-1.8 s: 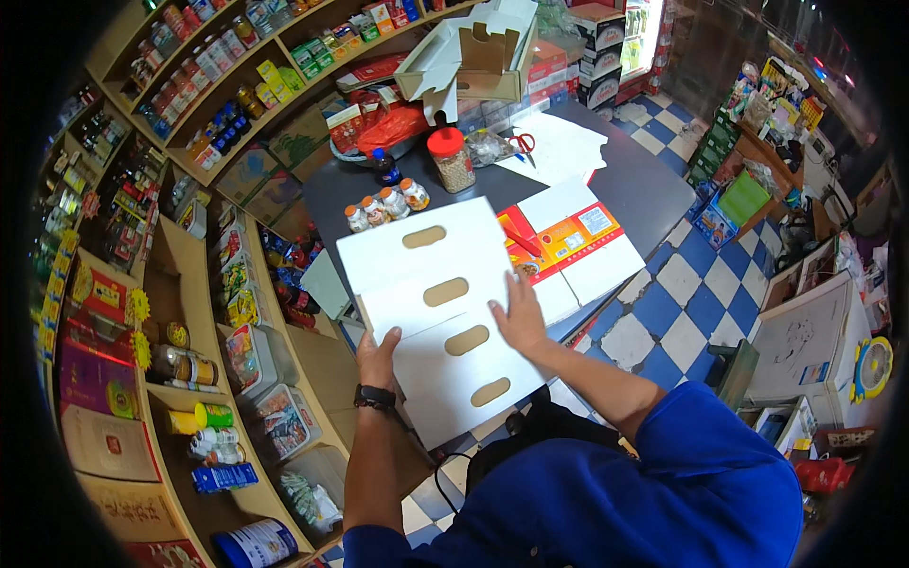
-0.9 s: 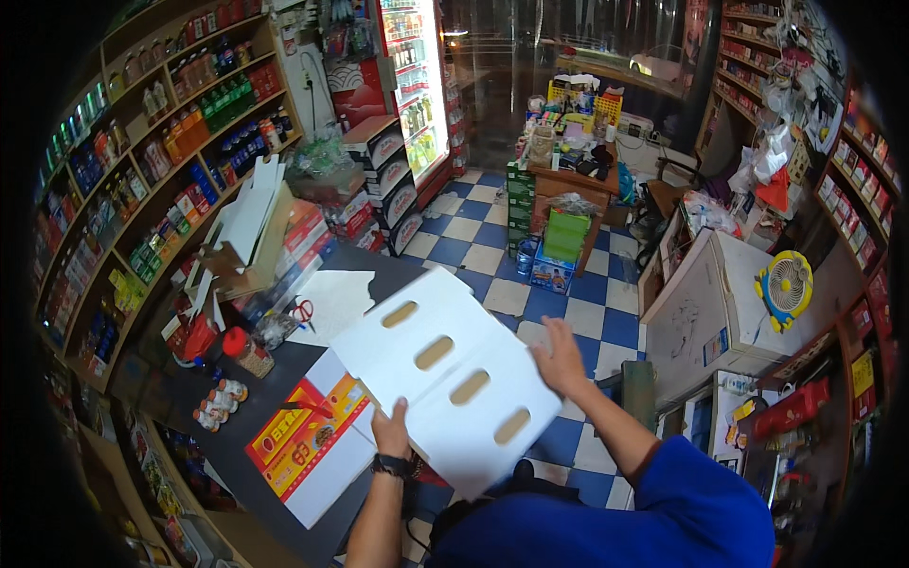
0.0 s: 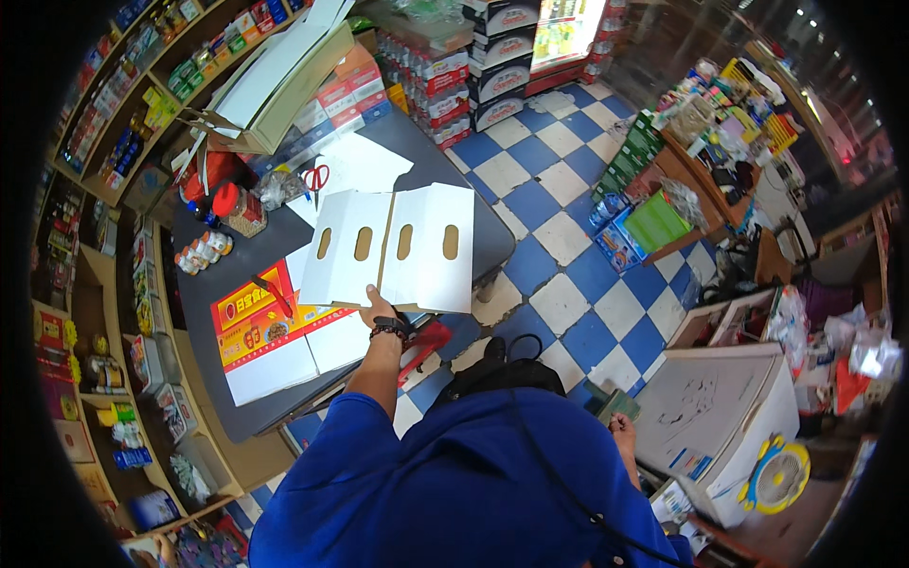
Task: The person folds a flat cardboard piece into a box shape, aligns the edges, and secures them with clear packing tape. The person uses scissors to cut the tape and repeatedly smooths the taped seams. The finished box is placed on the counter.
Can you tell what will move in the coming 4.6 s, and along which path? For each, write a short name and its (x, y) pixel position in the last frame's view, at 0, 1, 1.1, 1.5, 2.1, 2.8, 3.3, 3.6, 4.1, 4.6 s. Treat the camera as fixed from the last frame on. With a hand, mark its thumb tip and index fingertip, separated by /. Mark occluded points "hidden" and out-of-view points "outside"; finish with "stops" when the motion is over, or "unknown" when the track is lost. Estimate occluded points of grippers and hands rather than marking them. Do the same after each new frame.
left hand: (368, 283)/(368, 298) (509, 345)/(505, 346) (517, 331)/(515, 333) (567, 287)/(562, 290) (665, 229)/(666, 224) (671, 239)/(671, 233) (682, 238)/(680, 234) stops
right hand: (612, 418)/(610, 416) (674, 356)/(671, 357) (677, 360)/(673, 362) (659, 402)/(654, 409) (782, 293)/(779, 295) unknown

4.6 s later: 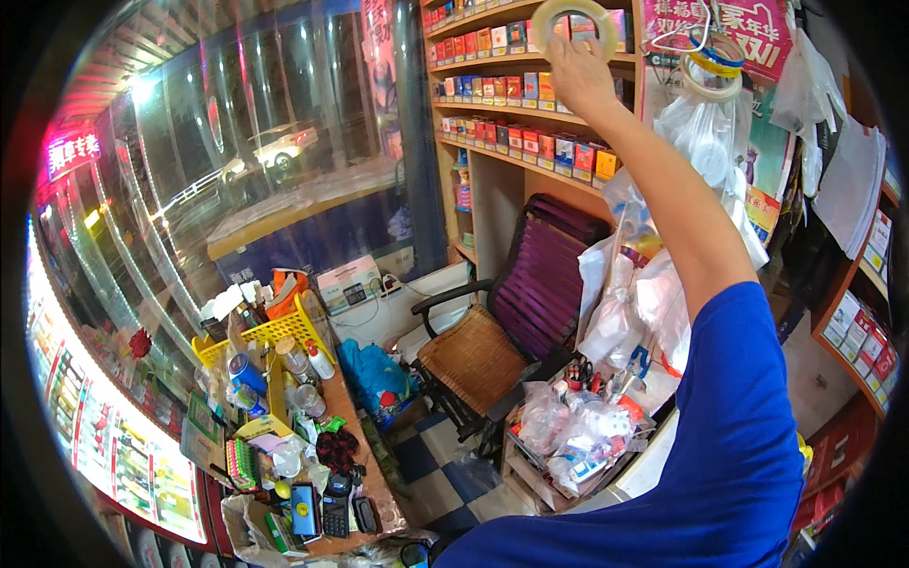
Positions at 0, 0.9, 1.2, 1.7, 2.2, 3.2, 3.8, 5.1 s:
roll of clear packing tape: (572, 30) outside outside hidden hidden hidden hidden hidden
left hand: (408, 566)/outside outside outside unknown
right hand: (556, 62)/(557, 44) outside outside unknown

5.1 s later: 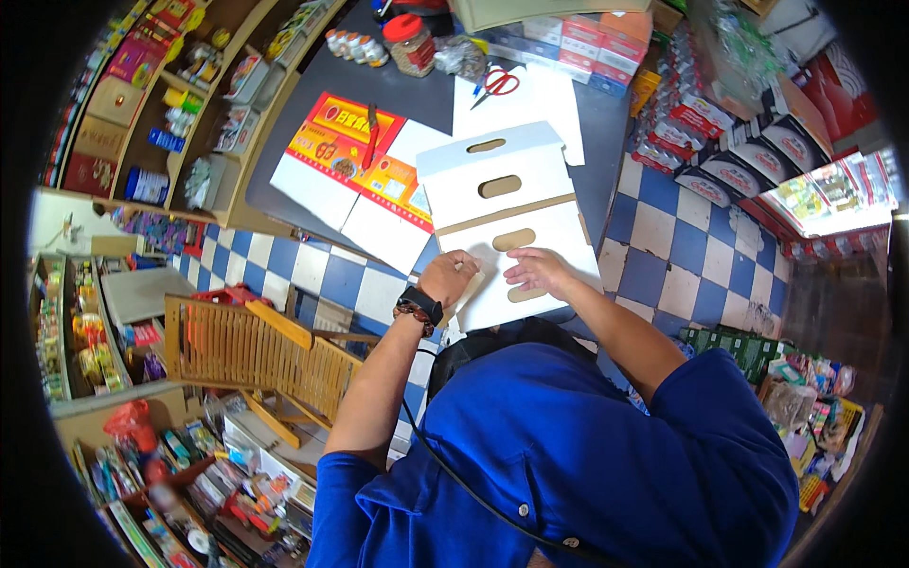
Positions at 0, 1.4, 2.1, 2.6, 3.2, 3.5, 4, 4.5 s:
roll of clear packing tape: (467, 288) (471, 277) (459, 257) (445, 215) (442, 219) (446, 235) stops
left hand: (476, 263)/(471, 273) (470, 255)/(471, 256) (446, 219)/(456, 222) (438, 176)/(443, 181) (432, 186)/(435, 194) (439, 194)/(442, 208) stops
right hand: (518, 258)/(508, 256) (489, 216)/(483, 187) (474, 197)/(475, 177) (440, 167)/(434, 172) (435, 143)/(433, 146) (431, 154)/(432, 157) (428, 150)/(432, 154) (430, 157)/(441, 156)

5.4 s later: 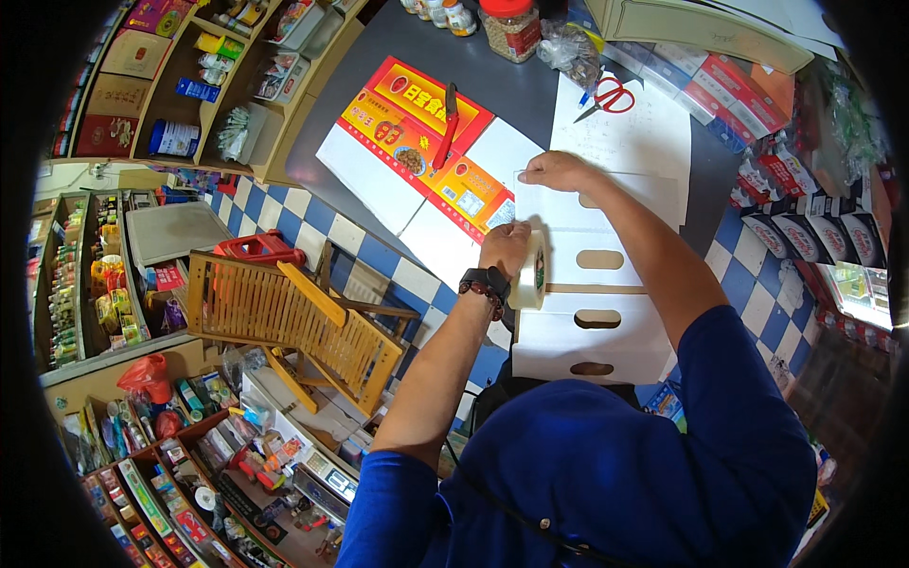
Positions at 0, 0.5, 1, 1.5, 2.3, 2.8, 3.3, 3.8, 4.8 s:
roll of clear packing tape: (530, 270) (511, 303) (524, 315) (504, 313) (505, 307) (508, 305) (515, 313) (513, 320) (525, 360)
left hand: (526, 223)/(526, 231) (520, 275)/(508, 256) (535, 275)/(518, 263) (523, 264)/(521, 272) (526, 265)/(527, 267) (514, 301)/(516, 280) (524, 284)/(506, 269) (514, 281)/(519, 290) (524, 322)/(510, 313)
right hand: (520, 179)/(532, 180) (523, 177)/(533, 176) (533, 211)/(524, 186) (541, 242)/(522, 218) (543, 268)/(525, 248) (544, 350)/(542, 310) (540, 314)/(546, 276) (538, 271)/(529, 240) (538, 265)/(524, 237)

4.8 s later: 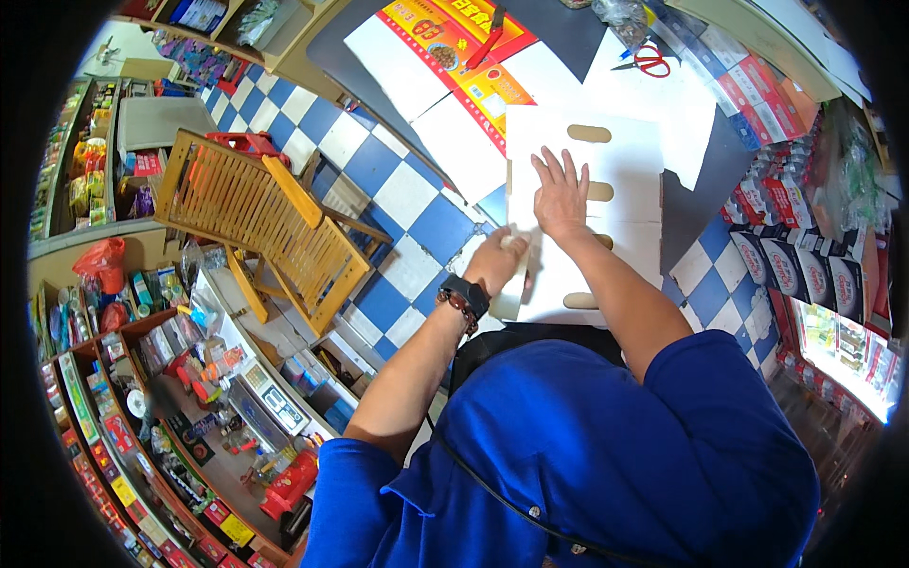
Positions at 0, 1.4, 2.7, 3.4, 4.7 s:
white cardboard with oval handle holes: (591, 219) (592, 204) (591, 206) (591, 205) (585, 183)
roll of clear packing tape: (511, 280) (538, 332) (535, 328) (536, 326) (556, 323)
left hand: (521, 236)/(505, 229) (539, 303)/(517, 297) (537, 299)/(523, 294) (532, 298)/(525, 291) (557, 297)/(561, 297)
right hand: (544, 189)/(537, 157) (557, 152)/(545, 127) (554, 153)/(542, 127) (554, 152)/(544, 127) (516, 167)/(514, 137)

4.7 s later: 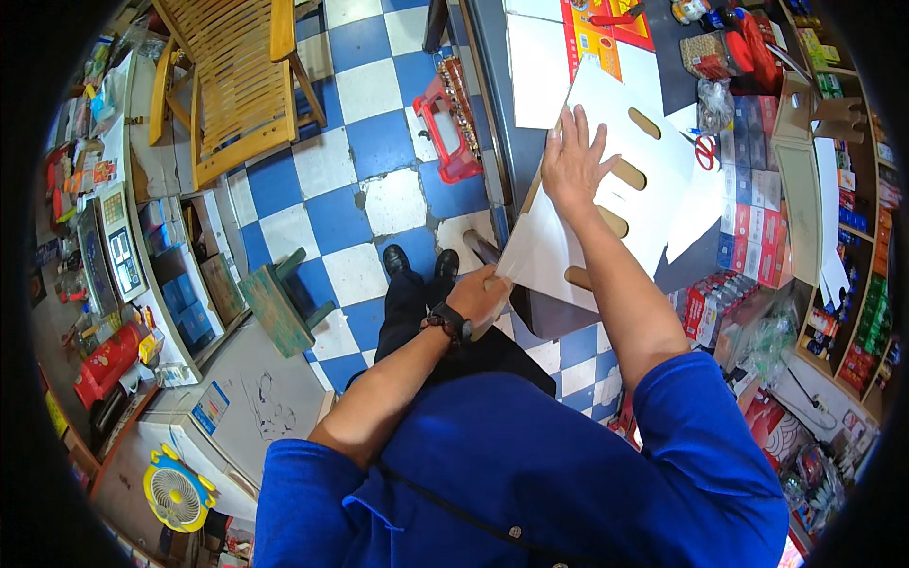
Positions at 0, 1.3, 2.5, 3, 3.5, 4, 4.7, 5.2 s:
white cardboard with oval handle holes: (615, 199) (621, 196) (622, 200) (619, 203) (622, 201) (622, 211) (630, 230) (627, 228)
roll of clear packing tape: (490, 307) (496, 257) (482, 277) (482, 281) (487, 282) (491, 286) (486, 281) (482, 281)
left hand: (508, 282)/(506, 283) (514, 230)/(507, 233) (498, 243)/(498, 246) (500, 254)/(501, 256) (504, 257)/(503, 264) stops
right hand: (553, 137)/(570, 111) (542, 132)/(567, 111) (560, 110)/(593, 88) (575, 96)/(601, 82) (548, 118)/(573, 97) (559, 127)/(579, 109) (535, 147)/(564, 127) (597, 112)/(618, 99)

